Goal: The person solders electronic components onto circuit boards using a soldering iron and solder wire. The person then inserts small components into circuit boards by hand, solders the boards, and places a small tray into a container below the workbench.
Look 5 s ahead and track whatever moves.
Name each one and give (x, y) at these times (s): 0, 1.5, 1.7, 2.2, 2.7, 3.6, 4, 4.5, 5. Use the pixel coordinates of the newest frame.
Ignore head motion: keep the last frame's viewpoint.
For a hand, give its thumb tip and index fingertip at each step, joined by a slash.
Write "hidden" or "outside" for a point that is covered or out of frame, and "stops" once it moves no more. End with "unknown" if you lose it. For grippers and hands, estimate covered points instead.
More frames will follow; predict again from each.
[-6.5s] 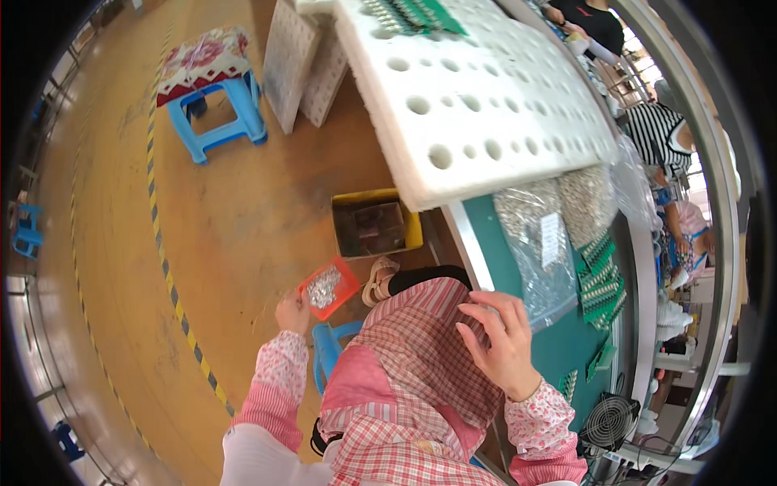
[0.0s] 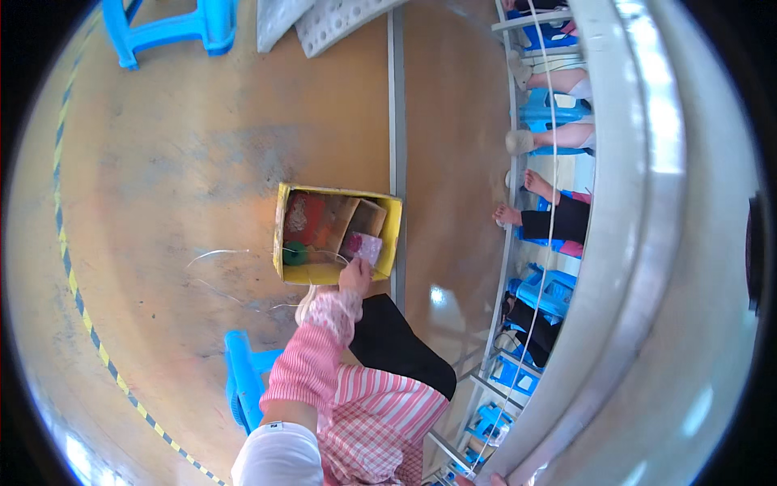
length of solder wire: (303, 250) outside outside (508, 460) (510, 457) (517, 455) (495, 477) (498, 480) (501, 482)
left hand: (365, 262)/(366, 270) outside outside (500, 482)/(500, 474) outside/(501, 474) (496, 485)/(502, 474) outside/(485, 475) outside/(488, 476) outside/(497, 483)

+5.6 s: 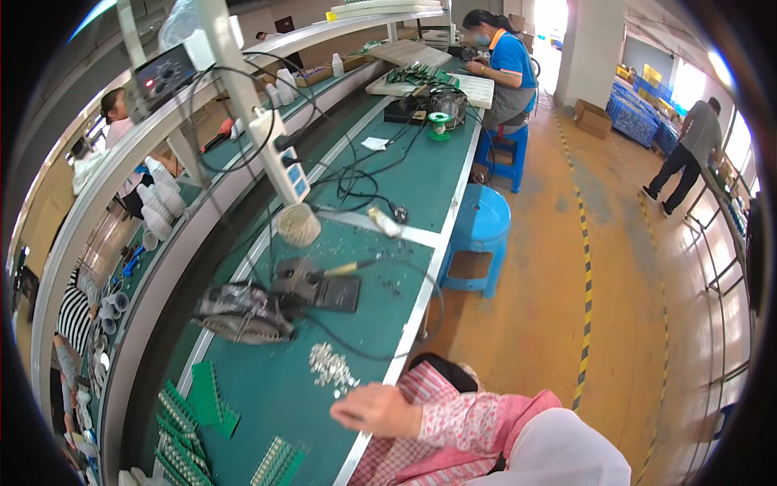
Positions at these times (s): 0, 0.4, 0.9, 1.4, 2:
right hand: (341, 413)/(345, 412) (366, 451)/(351, 436) (396, 235)/(383, 213) (414, 274)/(395, 242) (363, 267)/(348, 249)

